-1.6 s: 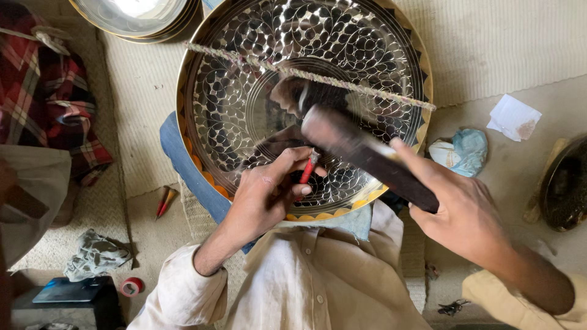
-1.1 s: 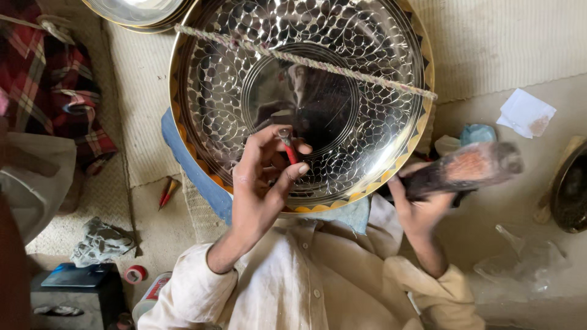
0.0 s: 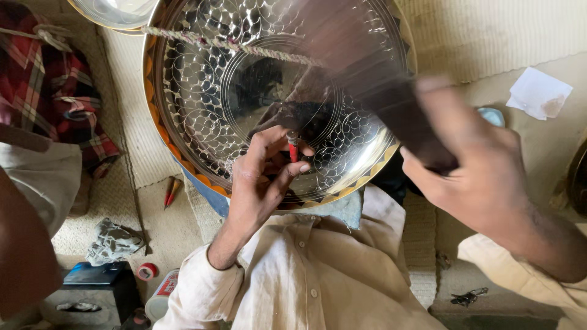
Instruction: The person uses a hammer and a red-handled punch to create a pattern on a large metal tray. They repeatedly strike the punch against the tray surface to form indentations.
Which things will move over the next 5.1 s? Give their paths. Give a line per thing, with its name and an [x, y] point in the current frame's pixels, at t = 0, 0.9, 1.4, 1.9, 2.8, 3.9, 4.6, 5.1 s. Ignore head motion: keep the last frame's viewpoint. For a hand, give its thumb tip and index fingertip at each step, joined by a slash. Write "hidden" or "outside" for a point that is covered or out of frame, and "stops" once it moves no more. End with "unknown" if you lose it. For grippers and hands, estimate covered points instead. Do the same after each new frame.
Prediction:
dark wooden mallet: [381, 92] [355, 94] [350, 134] [356, 112] [391, 87] [377, 108] [365, 135] [409, 143]
red-handled metal punch: [293, 148] [295, 147] [297, 152] [299, 146] [301, 145] [304, 148] [304, 152] [278, 135]
left hand: [300, 161]/[286, 132] [303, 162]/[292, 131] [304, 161]/[294, 142] [300, 161]/[298, 131] [301, 163]/[299, 128] [299, 166]/[304, 132] [300, 166]/[308, 135] [288, 155]/[280, 121]
right hand: [402, 162]/[399, 107] [404, 160]/[387, 91] [410, 163]/[382, 100] [405, 164]/[392, 92] [411, 168]/[411, 91] [413, 175]/[403, 107] [411, 182]/[395, 117] [401, 182]/[434, 142]

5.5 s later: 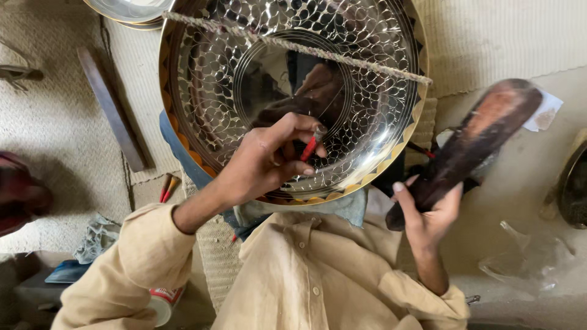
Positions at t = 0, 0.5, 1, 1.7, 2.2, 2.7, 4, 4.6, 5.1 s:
dark wooden mallet: [466, 152] [494, 153] [411, 143] [439, 120] [369, 153] [404, 143] [480, 169] [372, 157] [398, 148]
red-handled metal punch: [312, 144] [319, 156] [321, 154] [323, 154] [320, 157] [320, 158] stops
left hand: [309, 168]/[316, 128] [299, 167]/[328, 142] [297, 166]/[333, 141] [290, 170]/[334, 140] [287, 175]/[331, 147] [284, 175]/[334, 142] [311, 174]/[332, 148] [298, 170]/[329, 143] [293, 172]/[331, 149]
right hand: [400, 187]/[437, 168] [420, 194]/[466, 173] [404, 194]/[433, 141] [406, 189]/[421, 144] [404, 190]/[423, 134] [403, 189]/[425, 133] [409, 200]/[491, 172] [395, 196]/[417, 146] [394, 193]/[427, 138]

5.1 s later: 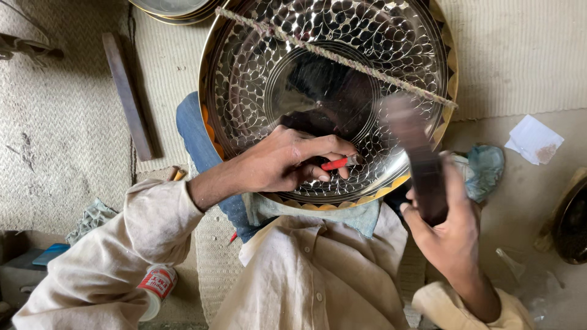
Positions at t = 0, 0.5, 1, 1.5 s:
dark wooden mallet: [417, 160] [389, 164] [417, 159] [406, 147]
red-handled metal punch: [338, 163] [338, 164] [335, 151] [337, 150]
left hand: [312, 172]/[356, 152] [307, 173]/[348, 153] [313, 157]/[344, 138] [318, 157]/[349, 137]
right hand: [406, 204]/[449, 153] [412, 202]/[429, 159] [424, 191]/[456, 162] [409, 191]/[439, 147]

